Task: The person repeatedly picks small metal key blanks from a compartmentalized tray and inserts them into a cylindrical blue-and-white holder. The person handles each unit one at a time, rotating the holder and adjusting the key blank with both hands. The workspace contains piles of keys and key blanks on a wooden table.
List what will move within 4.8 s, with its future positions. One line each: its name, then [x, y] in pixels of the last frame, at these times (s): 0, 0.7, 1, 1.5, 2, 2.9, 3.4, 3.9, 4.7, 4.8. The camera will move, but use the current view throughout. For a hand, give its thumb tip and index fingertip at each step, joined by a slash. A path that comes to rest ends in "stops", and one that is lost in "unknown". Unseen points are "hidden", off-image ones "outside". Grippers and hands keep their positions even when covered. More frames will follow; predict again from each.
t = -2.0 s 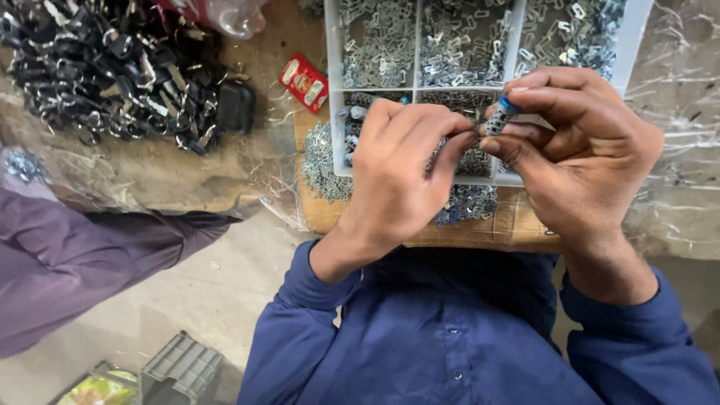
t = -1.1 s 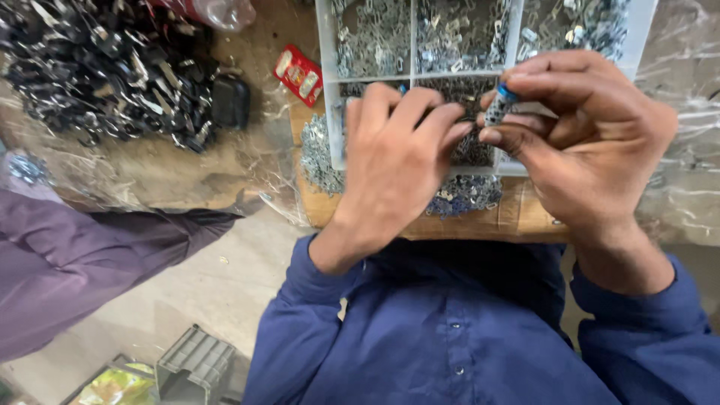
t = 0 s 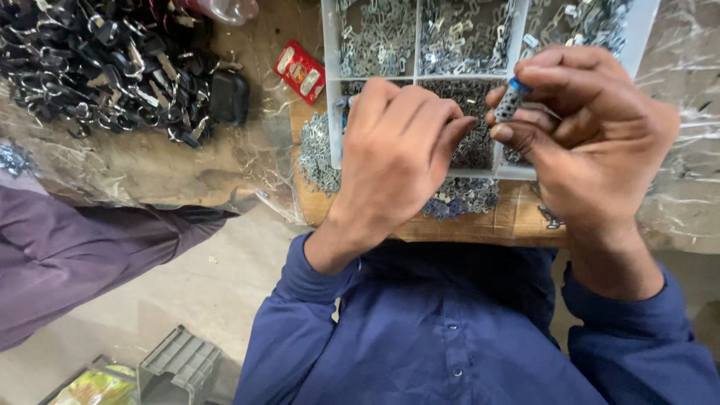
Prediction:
blue-capped lock cylinder: [511, 100] [504, 110] [502, 119] [493, 126] [498, 131] [506, 104] [496, 116] [486, 118] [494, 122] [487, 127]
left hand: [462, 126]/[455, 118] [472, 126]/[462, 114] [476, 125]/[469, 116] [470, 135]/[459, 127] [486, 137]/[469, 123] [474, 118]/[471, 109] [472, 126]/[461, 123] [470, 133]/[444, 147] [476, 133]/[447, 141] [476, 135]/[447, 136]
right hand: [501, 113]/[523, 80] [492, 124]/[525, 90] [485, 130]/[519, 97] [485, 133]/[506, 116] [480, 136]/[511, 120] [494, 117]/[524, 82] [486, 127]/[508, 105] [486, 130]/[502, 108] [491, 129]/[513, 117] [487, 131]/[506, 119]

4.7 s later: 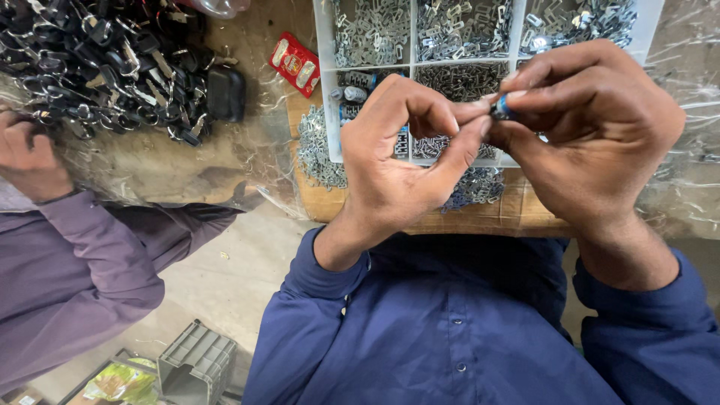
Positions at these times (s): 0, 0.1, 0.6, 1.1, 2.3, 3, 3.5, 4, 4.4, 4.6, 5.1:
blue-capped lock cylinder: [499, 108] [492, 114] [509, 90] [511, 104] [557, 259] outside [653, 231] [518, 268] [510, 283] [499, 269] [480, 267]
pair of black-headed keys on a ring: hidden hidden hidden hidden hidden [643, 259] [617, 214] stops
left hand: [480, 120]/[449, 131] [479, 123]/[450, 124] [470, 108]/[469, 90] [481, 113]/[471, 106] unknown
right hand: [496, 116]/[520, 103] [492, 118]/[512, 105] [505, 109]/[534, 72] [496, 118]/[538, 95] [544, 268]/[573, 251] [687, 295]/outside [625, 244]/[684, 222] [507, 279]/[526, 258] [499, 291]/[517, 270] [489, 279]/[508, 254] [478, 277]/[485, 249]

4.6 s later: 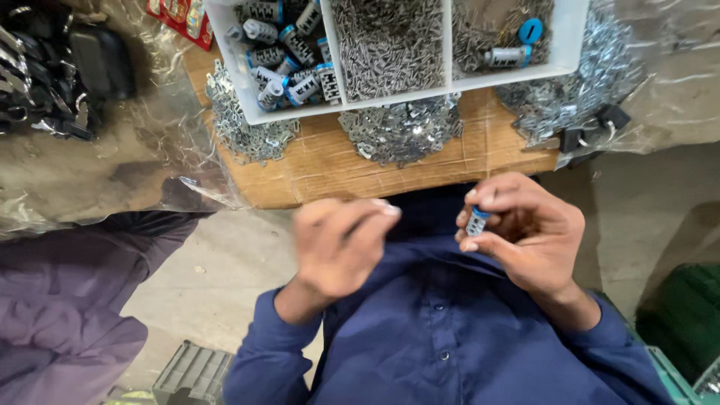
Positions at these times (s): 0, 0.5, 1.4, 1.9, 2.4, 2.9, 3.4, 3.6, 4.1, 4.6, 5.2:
blue-capped lock cylinder: [477, 222] [458, 224] [444, 215] [441, 219] [436, 210] [419, 242] [439, 231] [428, 244] [459, 215] [449, 210] [459, 212]
left hand: [381, 208]/[395, 200] [446, 221]/[441, 214] [358, 177]/[308, 139] [370, 189]/[322, 142] [403, 214]/[389, 210] [387, 228]/[385, 225] [357, 192]/[303, 145] [336, 204]/[322, 176] [340, 165]/[327, 159] [350, 209]/[349, 204] [393, 218]/[390, 209]
right hand: [469, 234]/[483, 203] [457, 235]/[459, 203] [448, 235]/[447, 198] [445, 235]/[443, 205] [437, 226]/[439, 190] [433, 253]/[426, 229] [439, 246]/[441, 216] [427, 258]/[427, 229] [455, 232]/[460, 199] [448, 226]/[453, 191] [453, 229]/[463, 194]

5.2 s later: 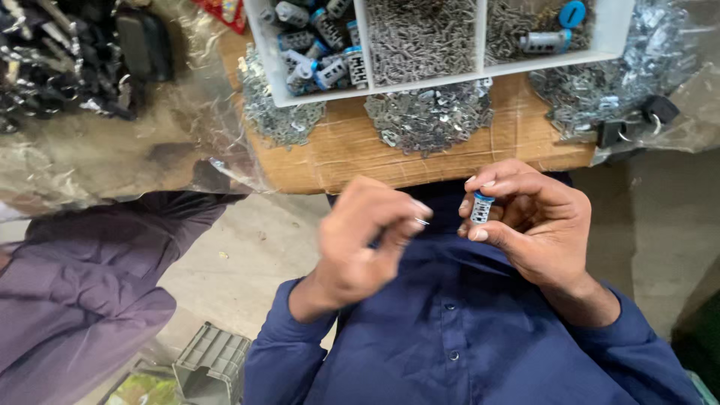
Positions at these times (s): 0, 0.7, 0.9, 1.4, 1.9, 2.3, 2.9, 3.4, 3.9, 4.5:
blue-capped lock cylinder: [481, 209] [451, 236] [500, 216] [473, 211] [459, 207] [542, 220] [506, 207] [471, 234] [561, 220] [513, 209]
left hand: [413, 211]/[410, 201] [447, 233]/[449, 223] [417, 188]/[426, 167] [448, 221]/[465, 211] [429, 228]/[452, 216] [506, 186]/[531, 147] [419, 187]/[430, 178] [468, 241]/[471, 212] [486, 176]/[504, 163] [497, 241]/[519, 244]
right hand: [474, 226]/[487, 190] [460, 246]/[456, 218] [492, 229]/[502, 192] [469, 227]/[479, 192] [455, 228]/[460, 194] [532, 236]/[547, 206] [501, 225]/[518, 186] [472, 252]/[480, 220] [548, 235]/[571, 204] [505, 224]/[518, 196]

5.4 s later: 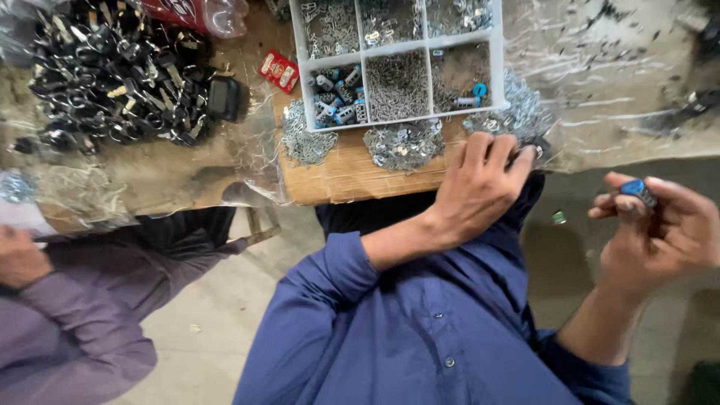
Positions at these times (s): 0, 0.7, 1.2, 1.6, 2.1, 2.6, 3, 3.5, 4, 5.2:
blue-capped lock cylinder: [638, 194] [340, 192] [351, 185] [353, 184] [401, 208] [424, 241] hidden hidden hidden hidden
pair of black-headed keys on a ring: [531, 152] [300, 230] [321, 210] [333, 205] [377, 216] [414, 242] outside hidden hidden hidden
left hand: [513, 172]/[527, 150] [327, 238]/[312, 228] [345, 196]/[336, 190] [349, 197]/[343, 189] [371, 220]/[379, 214] [420, 247]/[417, 231] outside [266, 156]/[242, 140] [261, 152]/[238, 144] [279, 154]/[271, 146]
right hand: [632, 187]/[646, 186] [353, 197]/[340, 187] [362, 191]/[354, 181] [366, 191]/[356, 184] [403, 197]/[409, 194] [427, 238]/[427, 235] [424, 240]/[425, 223] [426, 200]/[422, 179] [436, 190]/[437, 170] [451, 209]/[461, 191]

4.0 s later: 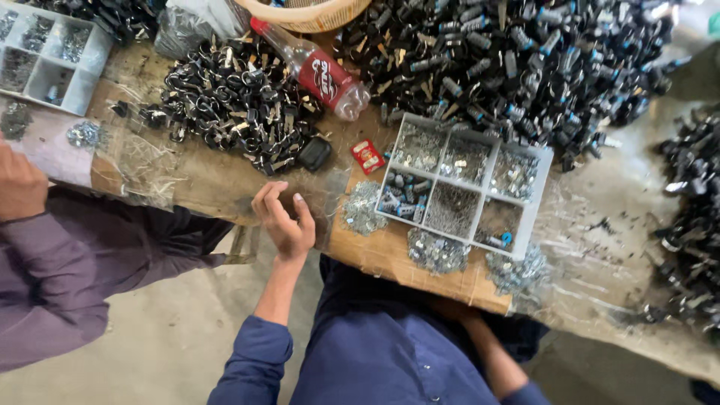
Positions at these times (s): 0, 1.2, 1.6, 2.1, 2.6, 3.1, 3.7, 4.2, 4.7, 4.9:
blue-capped lock cylinder: hidden hidden hidden hidden hidden [491, 219] [466, 217] [467, 221] [472, 218] [468, 222]
left hand: [298, 197]/[285, 183] [313, 206]/[311, 197] [348, 223]/[350, 207] [398, 226]/[394, 217] [413, 224]/[406, 215] [445, 219]/[455, 207] [449, 212]/[449, 205] [467, 215]/[464, 207] [454, 217]/[455, 210] [459, 212]/[457, 207]
right hand: [419, 291]/[424, 274] [424, 313]/[436, 301] [455, 337]/[437, 311] [486, 250]/[482, 234] [498, 209]/[501, 201] [491, 217]/[486, 202] [456, 230]/[469, 206] [459, 229]/[475, 217] [468, 226]/[482, 208] [463, 229]/[476, 214]

